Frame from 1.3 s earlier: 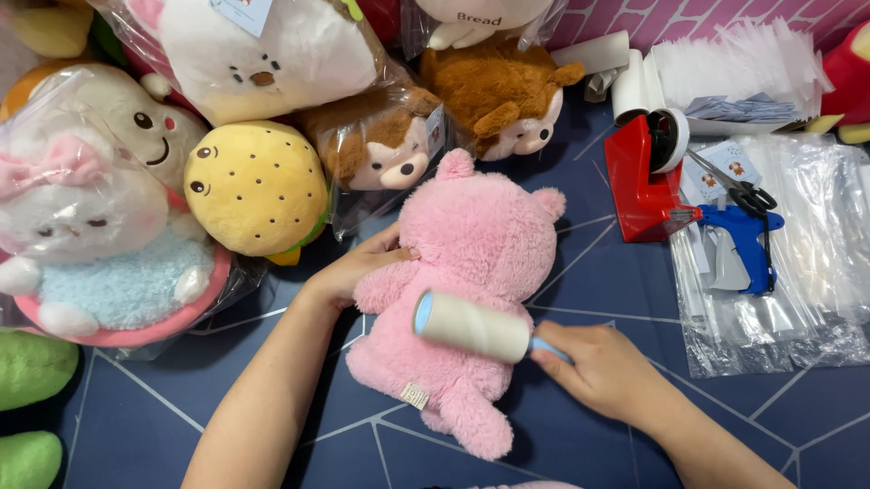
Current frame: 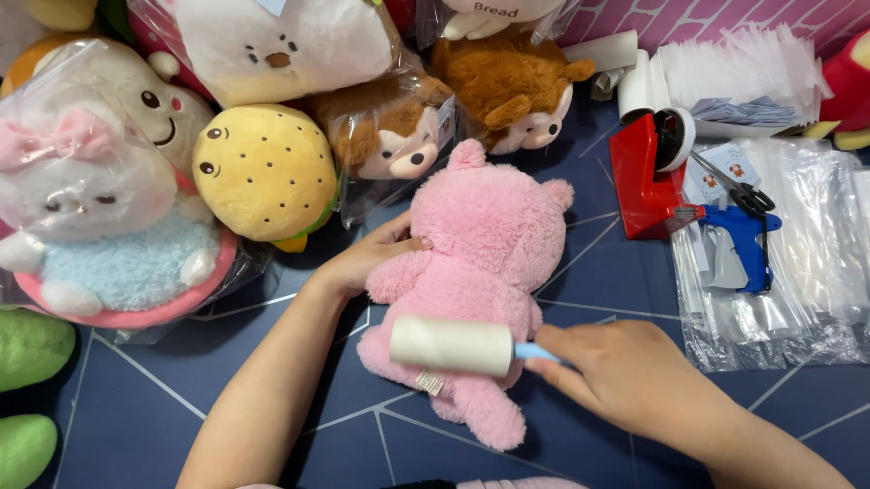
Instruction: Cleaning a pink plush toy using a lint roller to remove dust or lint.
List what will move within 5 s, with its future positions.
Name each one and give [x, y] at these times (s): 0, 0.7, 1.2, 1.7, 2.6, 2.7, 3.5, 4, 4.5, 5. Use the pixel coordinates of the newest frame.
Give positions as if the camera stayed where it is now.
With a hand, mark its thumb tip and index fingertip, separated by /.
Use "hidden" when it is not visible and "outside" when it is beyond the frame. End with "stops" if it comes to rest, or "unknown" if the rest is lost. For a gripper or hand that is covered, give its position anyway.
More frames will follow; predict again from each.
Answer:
pink plush toy: [462, 285] [466, 291] [470, 289] [457, 303] [467, 292] [466, 292] [457, 289] stops
lint roller with blue handle: [459, 348] [527, 210] [505, 250] [540, 242] [552, 214] [563, 203] [553, 217] [562, 205] [485, 306] [468, 325]
right hand: [534, 366]/[548, 356] [578, 255]/[598, 272] [565, 288]/[585, 296] [569, 286]/[569, 298] [574, 266]/[579, 283] [582, 253]/[599, 284] [579, 271]/[580, 299] [587, 254]/[592, 284] [534, 337]/[542, 345] [518, 356]/[505, 331]

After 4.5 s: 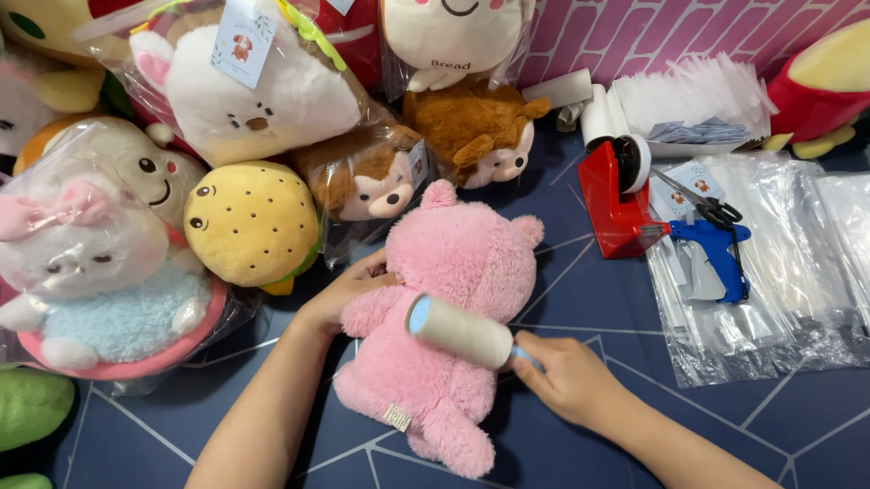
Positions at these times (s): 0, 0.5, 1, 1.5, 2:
lint roller with blue handle: [465, 334] [450, 353] [500, 276] [499, 278] [458, 378]
right hand: [512, 362]/[524, 369] [499, 381]/[487, 357] [536, 318]/[532, 328] [539, 315]/[543, 326] [506, 387]/[486, 386]

